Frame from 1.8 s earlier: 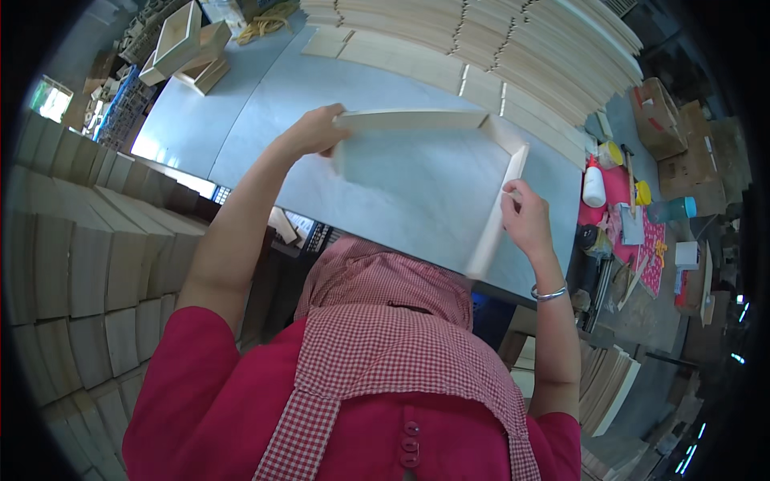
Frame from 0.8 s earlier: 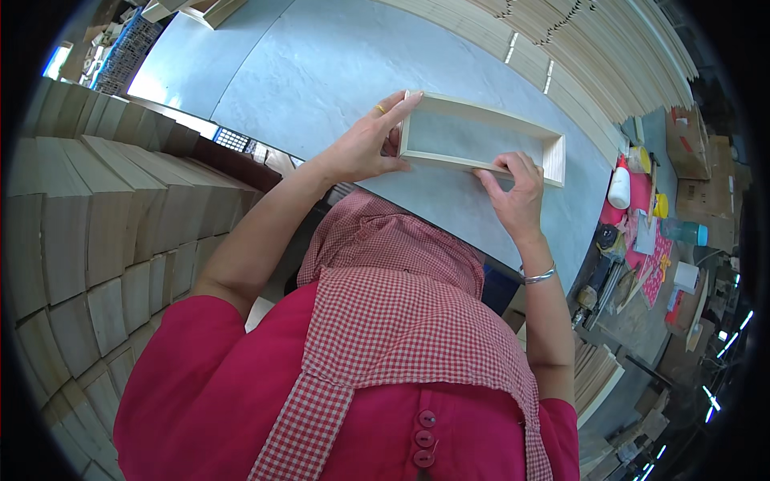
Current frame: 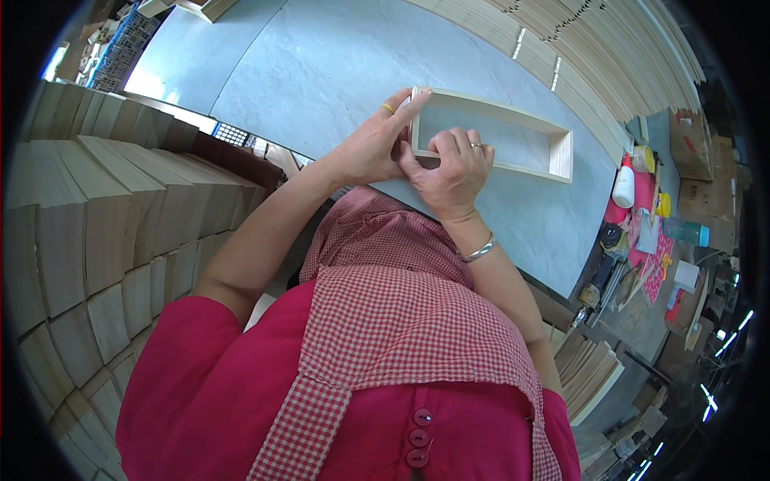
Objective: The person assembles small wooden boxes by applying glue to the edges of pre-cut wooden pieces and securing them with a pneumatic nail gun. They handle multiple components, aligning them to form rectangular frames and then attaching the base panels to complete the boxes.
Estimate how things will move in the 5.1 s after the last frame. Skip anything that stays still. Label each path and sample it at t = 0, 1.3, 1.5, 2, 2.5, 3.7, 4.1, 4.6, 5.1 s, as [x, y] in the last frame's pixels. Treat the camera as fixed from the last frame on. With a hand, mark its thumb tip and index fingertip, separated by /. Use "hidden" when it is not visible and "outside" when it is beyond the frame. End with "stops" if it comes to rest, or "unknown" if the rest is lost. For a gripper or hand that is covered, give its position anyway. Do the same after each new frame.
rectangular wooden box frame: [493, 136] [515, 129] [533, 122] [546, 131] [547, 134] [540, 124] [535, 123] [533, 127] [479, 133]
yellow and black pneumatic nail gun: [606, 259] [612, 255] [622, 256] [551, 271] [540, 261] [532, 260] [531, 262] [545, 255] [623, 281]
left hand: [401, 152]/[430, 92] [442, 155]/[446, 87] [468, 152]/[460, 80] [482, 172]/[471, 90] [474, 174]/[472, 93] [493, 153]/[460, 97] [487, 153]/[457, 95] [482, 133]/[459, 105] [388, 75]/[385, 134]
right hand: [407, 146]/[434, 156] [593, 267]/[615, 268] [604, 266]/[626, 263] [495, 275]/[517, 256] [486, 272]/[496, 258] [482, 273]/[491, 259] [481, 272]/[492, 258] [501, 263]/[527, 249] [601, 289]/[626, 284]

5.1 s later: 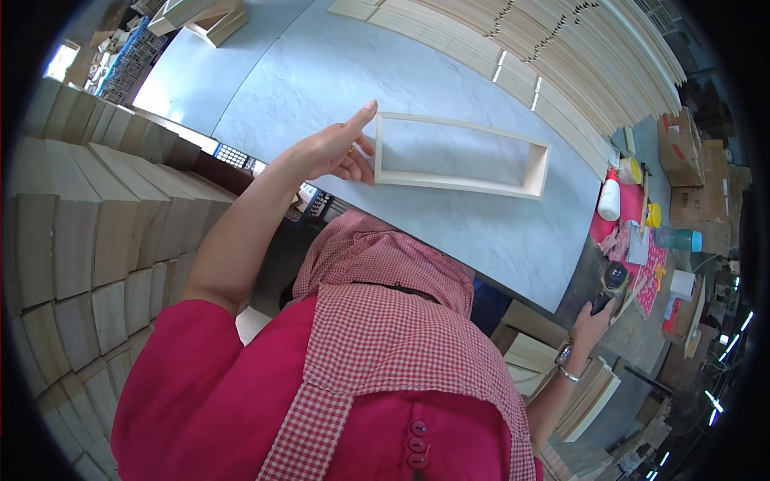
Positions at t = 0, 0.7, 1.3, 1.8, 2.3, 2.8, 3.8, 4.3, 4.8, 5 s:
white glue bottle with red nozzle: [609, 197] [614, 191] [622, 182] [444, 150] [446, 129] [461, 105] [584, 191] [590, 216] [551, 228] [471, 184]
left hand: [372, 102]/[371, 158] [427, 150]/[422, 146] [435, 191]/[456, 172] [446, 230]/[457, 192] [445, 230]/[453, 198] [444, 228]/[454, 194] [436, 223]/[445, 191] [431, 220]/[444, 189] [436, 226]/[449, 199] [436, 231]/[442, 210]
right hand: [591, 303]/[616, 296] [606, 200]/[625, 206] [629, 201]/[629, 203] [452, 164]/[483, 138] [451, 145]/[485, 122] [460, 116]/[496, 100] [576, 195]/[599, 196] [581, 219]/[605, 219] [552, 236]/[569, 229] [468, 192]/[502, 176]

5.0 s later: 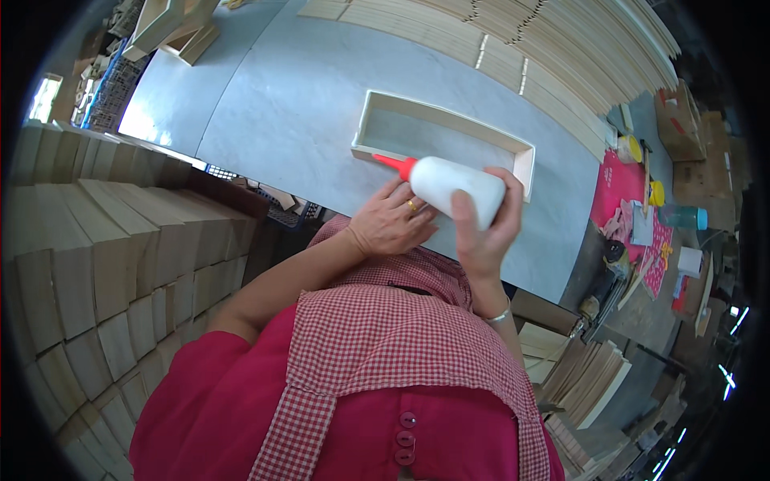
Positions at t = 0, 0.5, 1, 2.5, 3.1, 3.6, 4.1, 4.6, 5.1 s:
white glue bottle with red nozzle: [452, 188] [452, 187] [521, 222] [613, 180] stops
thin wooden base panel: hidden hidden hidden hidden [525, 365] [566, 421] [471, 147] [446, 142] [443, 142]
left hand: [428, 230]/[432, 209] [432, 230]/[432, 210] [427, 228]/[439, 201] [401, 203]/[392, 200] [403, 211]/[387, 211] [395, 220]/[393, 220] [344, 177]/[332, 153] [355, 156]/[348, 142] [351, 154]/[344, 145]
right hand: [453, 193]/[490, 171] [453, 189]/[490, 171] [523, 222]/[552, 212] [630, 237]/[637, 243] [506, 348]/[495, 367] [526, 381]/[535, 396] [540, 235]/[561, 168] [524, 191]/[517, 128] [513, 190]/[507, 131]

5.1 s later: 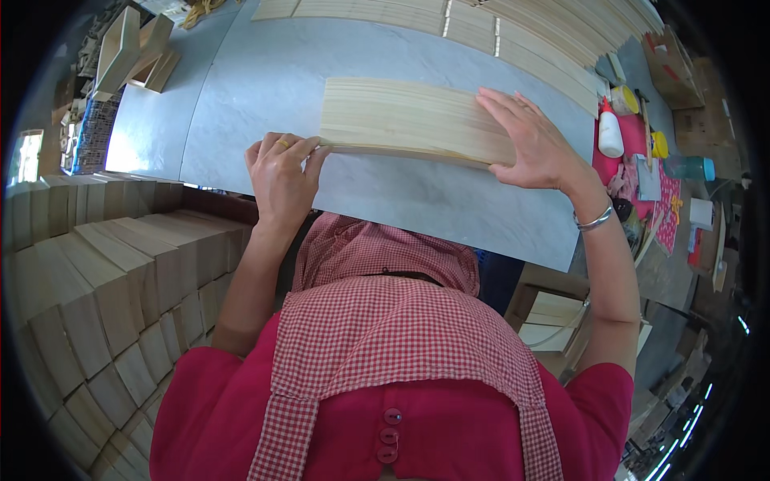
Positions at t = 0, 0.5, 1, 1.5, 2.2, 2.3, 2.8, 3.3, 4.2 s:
thin wooden base panel: [416, 120] [425, 122] [429, 121] [430, 134] [435, 134] [435, 134] [438, 135] [446, 137] [444, 135]
left hand: [324, 149]/[316, 142] [319, 149]/[313, 142] [317, 148]/[308, 143] [313, 161]/[304, 157] [482, 182]/[478, 147] [482, 181]/[478, 146] [478, 178]/[478, 149] stops
right hand: [500, 158]/[484, 98] [519, 158]/[527, 110] [514, 173]/[518, 170] [511, 188]/[516, 191] [508, 130]/[511, 132] [508, 130]/[512, 132] [505, 131]/[513, 135] [520, 184]/[523, 181] [519, 170]/[522, 158]

